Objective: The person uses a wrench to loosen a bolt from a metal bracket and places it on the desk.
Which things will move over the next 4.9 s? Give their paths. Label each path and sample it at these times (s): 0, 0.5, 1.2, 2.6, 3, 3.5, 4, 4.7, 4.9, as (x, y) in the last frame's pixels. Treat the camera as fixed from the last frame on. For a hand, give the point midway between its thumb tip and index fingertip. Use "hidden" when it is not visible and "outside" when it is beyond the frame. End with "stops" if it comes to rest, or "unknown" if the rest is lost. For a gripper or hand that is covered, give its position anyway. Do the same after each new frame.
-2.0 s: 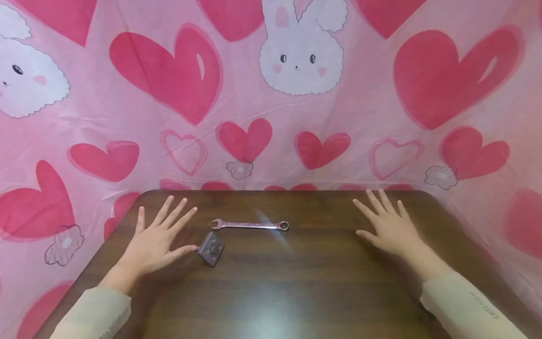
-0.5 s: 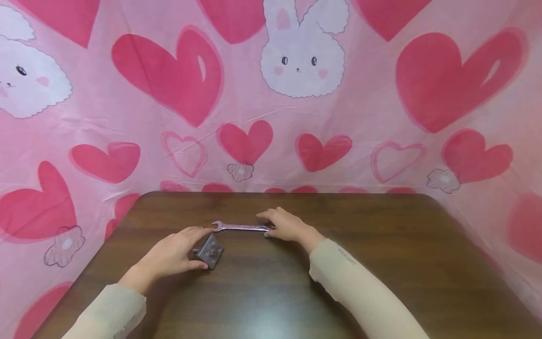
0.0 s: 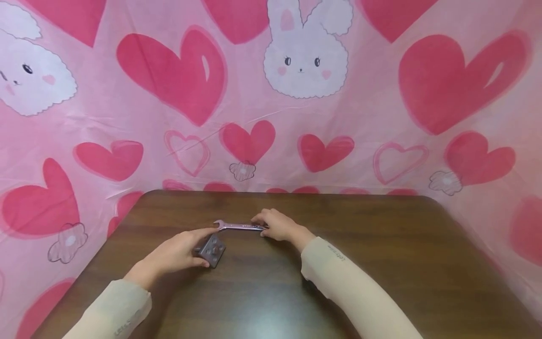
silver combination wrench: (250, 227) (251, 230) (265, 229) (301, 236) (305, 239) (301, 241) (308, 245) (315, 262) (319, 255)
gray metal bracket: (212, 250) (212, 250) (218, 254) (260, 239) (266, 229) (269, 223) (274, 237) (284, 286) (282, 277)
silver hex bolt: (215, 251) (216, 250) (224, 255) (265, 240) (270, 227) (275, 221) (280, 236) (291, 286) (290, 277)
left hand: (212, 249) (214, 249) (221, 256) (263, 244) (271, 231) (273, 224) (279, 242) (289, 291) (289, 282)
right hand: (255, 230) (257, 234) (274, 234) (312, 248) (315, 253) (308, 257) (312, 256) (323, 263) (328, 257)

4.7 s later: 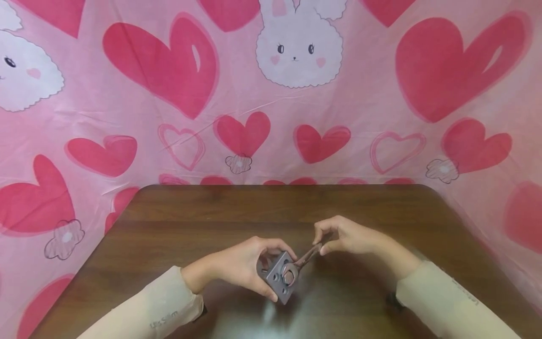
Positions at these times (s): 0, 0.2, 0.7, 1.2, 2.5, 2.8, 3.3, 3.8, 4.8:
silver combination wrench: (312, 252) (315, 245) (320, 234) (309, 229) (311, 254) (312, 260) (316, 245) (312, 227) (305, 239)
gray metal bracket: (280, 277) (278, 268) (273, 225) (269, 214) (280, 270) (283, 281) (277, 266) (268, 226) (272, 232)
silver hex bolt: (288, 277) (287, 268) (276, 224) (274, 212) (287, 270) (291, 282) (283, 266) (271, 224) (278, 230)
left hand: (286, 282) (285, 273) (277, 228) (274, 214) (287, 276) (289, 289) (283, 271) (272, 229) (277, 234)
right hand: (319, 253) (325, 247) (327, 239) (315, 239) (318, 253) (319, 257) (325, 246) (321, 236) (312, 248)

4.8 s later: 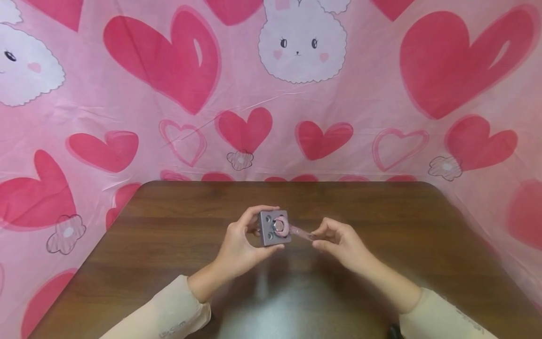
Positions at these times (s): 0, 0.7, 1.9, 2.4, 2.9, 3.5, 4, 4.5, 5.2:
silver combination wrench: (307, 235) (314, 247) (328, 228) (310, 229) (307, 233) (310, 236) (309, 245) (316, 235) (311, 220)
gray metal bracket: (274, 228) (284, 265) (280, 238) (275, 220) (273, 216) (278, 240) (280, 269) (280, 255) (272, 214)
silver hex bolt: (279, 226) (292, 265) (285, 237) (282, 217) (280, 214) (284, 240) (288, 268) (286, 254) (277, 212)
left hand: (279, 230) (291, 271) (285, 243) (281, 221) (278, 217) (283, 245) (286, 274) (285, 260) (276, 217)
right hand: (313, 244) (322, 248) (336, 232) (319, 239) (312, 243) (317, 239) (314, 245) (324, 234) (317, 229)

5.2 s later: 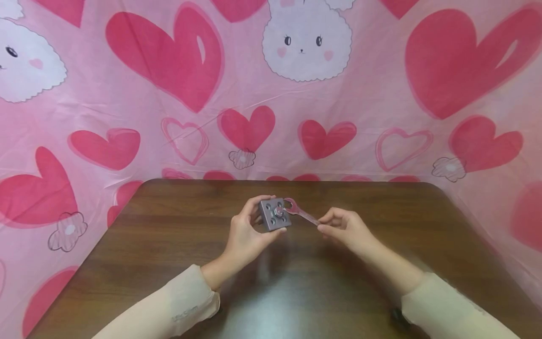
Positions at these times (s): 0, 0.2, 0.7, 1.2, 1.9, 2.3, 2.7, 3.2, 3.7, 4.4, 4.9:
silver combination wrench: (313, 220) (308, 223) (309, 229) (315, 244) (312, 254) (318, 232) (316, 220) (306, 229) (309, 232) (312, 243) (321, 229)
gray metal bracket: (274, 214) (274, 213) (277, 220) (285, 257) (282, 283) (276, 247) (270, 217) (272, 212) (277, 226) (281, 266) (277, 245)
silver hex bolt: (279, 212) (280, 211) (283, 218) (291, 257) (289, 283) (281, 246) (275, 216) (279, 209) (282, 224) (290, 265) (282, 244)
left hand: (278, 217) (279, 215) (281, 222) (290, 262) (286, 288) (280, 251) (274, 221) (277, 214) (281, 229) (286, 271) (281, 249)
right hand: (320, 229) (315, 232) (313, 237) (319, 247) (317, 257) (324, 234) (322, 229) (311, 239) (314, 240) (316, 243) (326, 232)

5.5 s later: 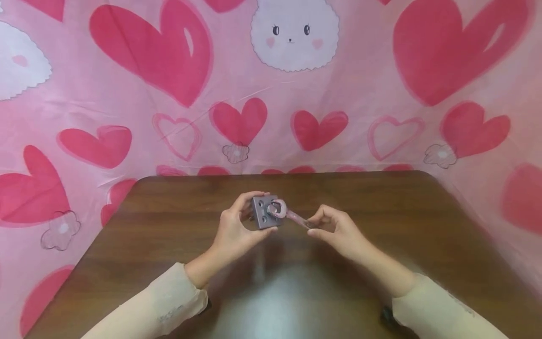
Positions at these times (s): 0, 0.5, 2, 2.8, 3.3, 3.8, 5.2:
silver combination wrench: (302, 221) (301, 224) (315, 208) (298, 213) (294, 224) (302, 230) (311, 212)
gray metal bracket: (266, 212) (268, 211) (272, 227) (264, 203) (263, 206) (270, 229) (266, 211)
silver hex bolt: (271, 209) (274, 208) (278, 226) (271, 200) (270, 204) (276, 227) (271, 209)
left hand: (270, 215) (272, 213) (277, 232) (268, 204) (268, 208) (274, 233) (269, 215)
right hand: (309, 233) (305, 234) (319, 211) (302, 223) (296, 232) (303, 235) (316, 219)

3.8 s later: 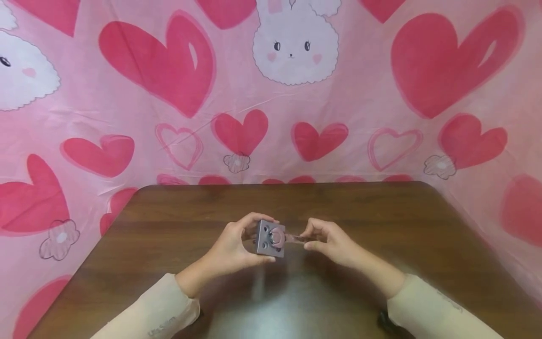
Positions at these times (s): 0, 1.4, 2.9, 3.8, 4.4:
silver combination wrench: (302, 241) (312, 222) (306, 249) (320, 222) (338, 223)
gray metal bracket: (270, 239) (267, 221) (278, 264) (266, 236) (256, 227)
silver hex bolt: (276, 237) (272, 219) (286, 264) (272, 235) (262, 225)
left hand: (274, 244) (269, 225) (283, 270) (270, 242) (259, 231)
right hand: (303, 246) (317, 230) (308, 252) (324, 228) (341, 228)

